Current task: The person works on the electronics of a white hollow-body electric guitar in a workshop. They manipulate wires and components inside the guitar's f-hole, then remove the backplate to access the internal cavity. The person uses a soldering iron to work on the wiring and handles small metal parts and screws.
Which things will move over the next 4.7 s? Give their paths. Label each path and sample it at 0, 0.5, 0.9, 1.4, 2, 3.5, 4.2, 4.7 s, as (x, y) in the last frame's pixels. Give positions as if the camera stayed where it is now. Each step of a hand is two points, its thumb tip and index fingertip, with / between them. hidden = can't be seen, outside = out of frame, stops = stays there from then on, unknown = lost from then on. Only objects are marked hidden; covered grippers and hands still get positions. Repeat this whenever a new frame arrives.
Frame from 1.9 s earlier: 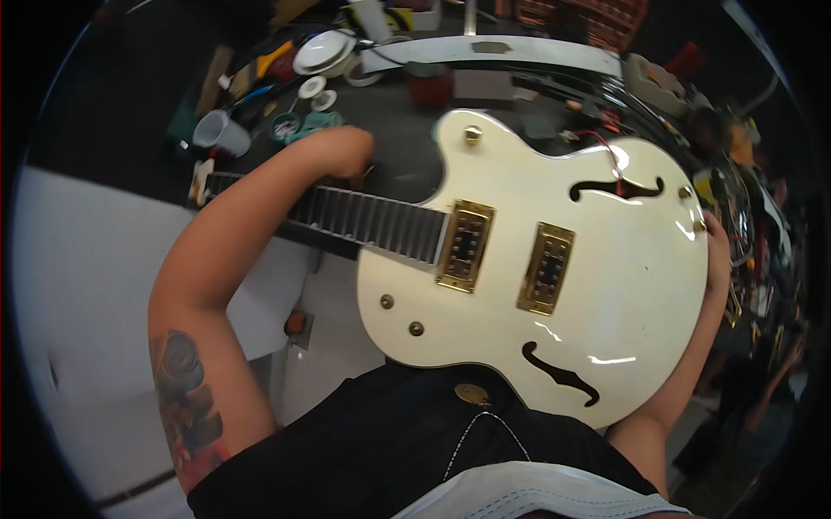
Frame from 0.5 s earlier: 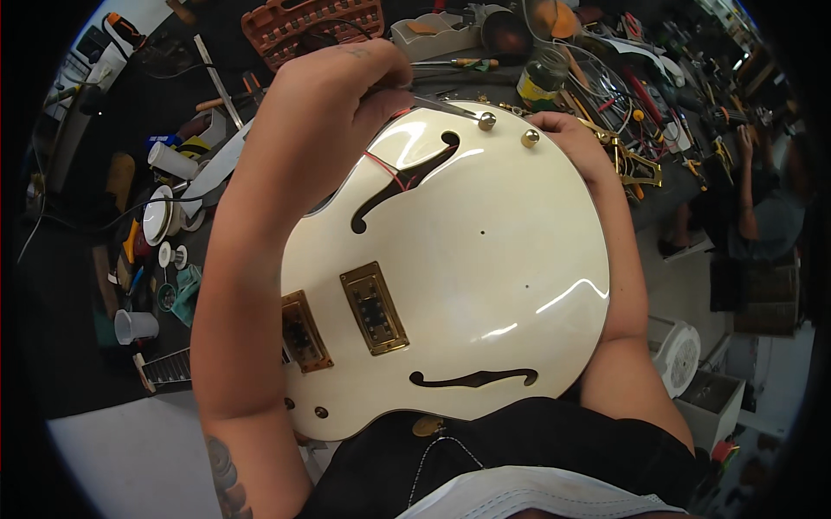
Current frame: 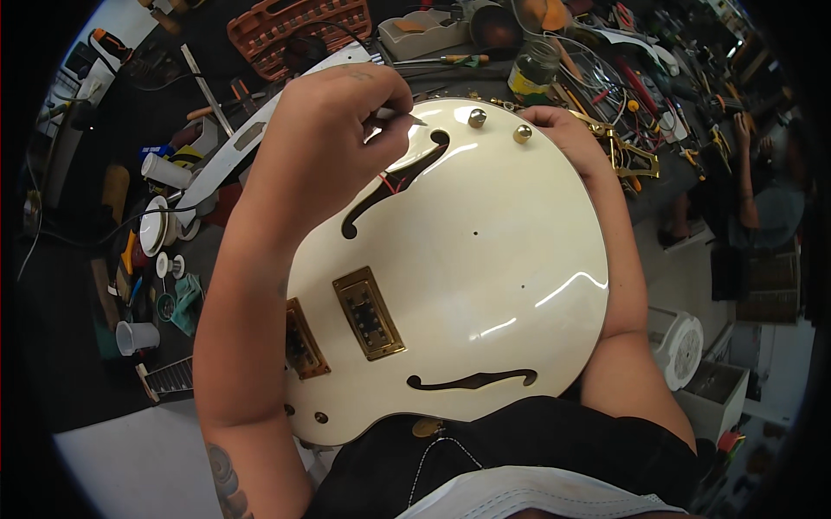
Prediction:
metal tweezers: (393, 121) hidden hidden hidden hidden (427, 105) stops
left hand: (397, 119)/(399, 106) (422, 136)/(421, 122) (432, 140)/(434, 127) (433, 132)/(431, 120) (431, 122)/(427, 113) (433, 116)/(425, 107) (427, 108)/(422, 95) (427, 107)/(419, 96)
right hand: (517, 132)/(511, 130) (515, 136)/(513, 128) (514, 136)/(513, 128) (518, 132)/(516, 125) (563, 114)/(557, 107) (566, 147)/(563, 144) (560, 148)/(551, 144) (559, 147)/(551, 143)

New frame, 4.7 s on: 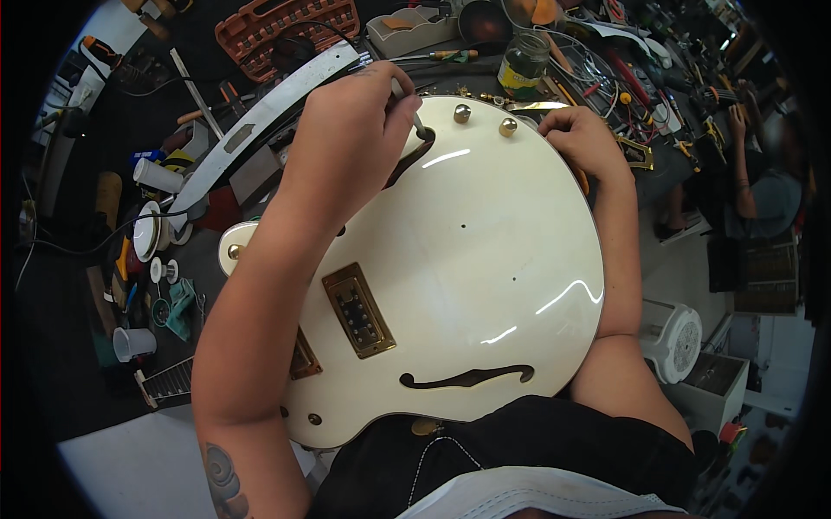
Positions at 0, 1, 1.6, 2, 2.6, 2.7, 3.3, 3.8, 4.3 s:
metal tweezers: (405, 100) (394, 101) (331, 89) (218, 135) (206, 288) (209, 289) (205, 296) (205, 296) hidden
metal output jack with red wires: hidden (339, 158) (339, 158) (339, 158) (339, 158) (339, 158) (348, 146) (371, 129) (347, 124)
thin metal guide wire: hidden hidden (415, 132) (394, 132) (392, 128) (391, 128) (389, 125) (384, 121) (375, 119)
left hand: (413, 103)/(405, 93) (394, 79)/(382, 76) (334, 58)/(326, 60) (226, 103)/(226, 98) (200, 296)/(194, 295) (200, 272)/(194, 268) (342, 140)/(338, 141) (346, 130)/(357, 115) (324, 120)/(334, 114)
right hand: (551, 141)/(542, 137) (530, 137)/(527, 126) (427, 133)/(418, 113) (404, 132)/(399, 123) (413, 120)/(406, 112) (407, 120)/(401, 111) (404, 125)/(397, 117) stops

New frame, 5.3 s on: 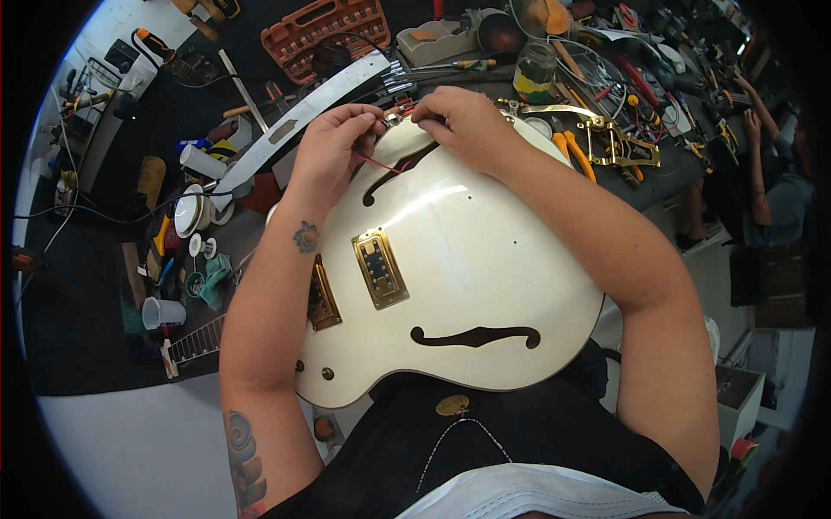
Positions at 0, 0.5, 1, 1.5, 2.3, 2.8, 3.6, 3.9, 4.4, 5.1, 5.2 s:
metal output jack with red wires: (391, 119) (388, 120) (408, 123) (413, 129) (440, 131) (439, 133) (418, 132) (427, 126) (433, 141) stops
thin metal guide wire: (408, 119) (421, 127) (472, 117) (511, 111) (522, 98) (522, 99) (536, 97) (544, 95) stops
left hand: (370, 115)/(381, 114) (369, 115)/(380, 113) (385, 115)/(398, 115) (397, 120)/(408, 119) (428, 122)/(433, 118) (421, 133)/(433, 131) (357, 164)/(352, 141) (414, 132)/(410, 127) (416, 150)/(424, 139) (417, 149)/(434, 137) (418, 150)/(436, 137)
right hand: (424, 124)/(420, 119) (502, 67)/(489, 59) (491, 122)/(482, 106) (516, 113)/(510, 109) (535, 93)/(534, 90) (531, 87)/(534, 86) (551, 87)/(552, 89) (556, 89)/(556, 89) stops

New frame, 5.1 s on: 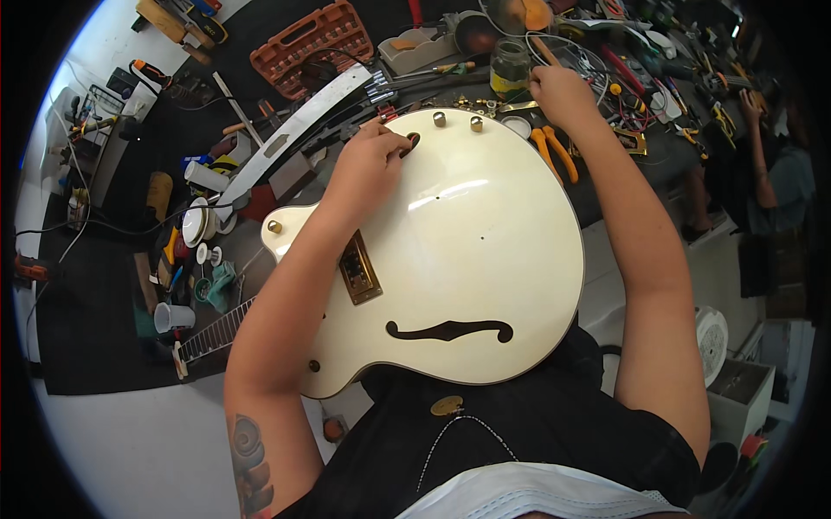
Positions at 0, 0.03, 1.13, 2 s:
metal output jack with red wires: (410, 143) (410, 143) hidden (369, 199)
thin metal guide wire: (523, 91) (523, 91) (539, 60) hidden
left hand: (393, 155)/(410, 142) (394, 156)/(411, 143) (413, 142)/(393, 120) (261, 337)/(258, 294)
right hand: (537, 83)/(536, 83) (537, 83)/(536, 83) (552, 45)/(558, 48) (561, 32)/(564, 28)

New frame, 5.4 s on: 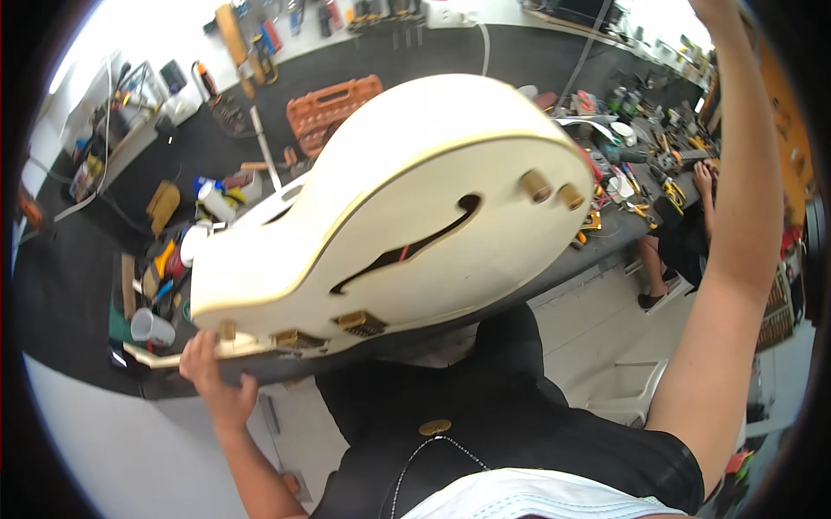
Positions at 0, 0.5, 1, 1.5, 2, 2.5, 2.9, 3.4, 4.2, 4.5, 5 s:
white hollow-body electric guitar: (383, 247) (457, 217) stops
thin metal guide wire: hidden (561, 52) (569, 93) (578, 113) (547, 99) (538, 117) (549, 111) (548, 102) (544, 124) (536, 107) (547, 109)
left hand: (239, 374)/(209, 333) (447, 62)/(440, 39) (563, 84)/(558, 87) (569, 99)/(572, 91) (559, 93)/(554, 74) (462, 70)/(455, 53) (465, 81)/(477, 71) (498, 102)/(514, 100) (542, 111)/(541, 99) (543, 92)/(540, 85) (504, 43)/(495, 44)

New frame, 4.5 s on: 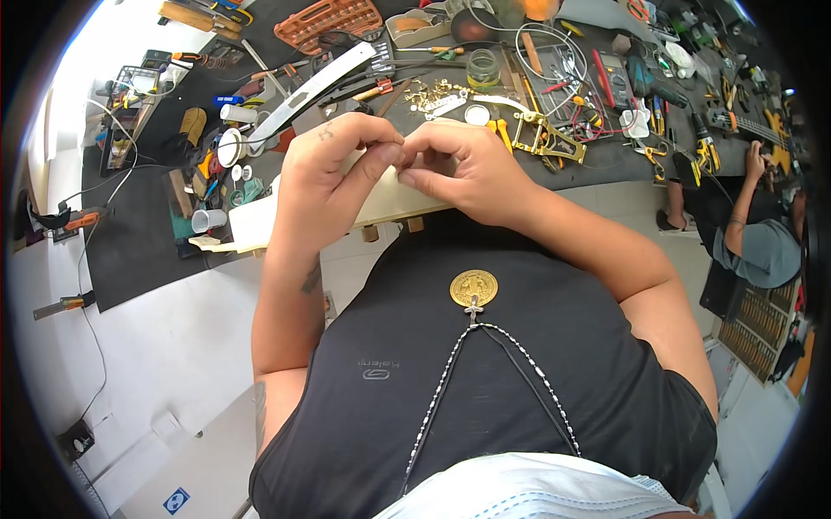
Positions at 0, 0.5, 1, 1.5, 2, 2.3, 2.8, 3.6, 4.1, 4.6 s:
thin metal guide wire: (400, 154) (407, 160) (434, 144) (466, 115) (458, 132) (458, 119) (432, 118) (382, 128) (397, 137) (394, 145)
left hand: (398, 151)/(395, 146) (354, 118)/(356, 104) (363, 122)/(365, 111) (364, 127)/(368, 114) (360, 132)/(362, 119) (374, 148)/(374, 124) (384, 154)/(387, 145) (372, 147)/(372, 129) (386, 149)/(383, 135) (386, 152)/(379, 139)
right hand: (405, 179)/(405, 167) (419, 163)/(417, 161) (435, 149)/(432, 146) (468, 121)/(468, 113) (454, 142)/(452, 132) (458, 127)/(459, 118) (475, 95)/(471, 91) (402, 130)/(395, 120) (406, 133)/(402, 138) (407, 143)/(398, 142)

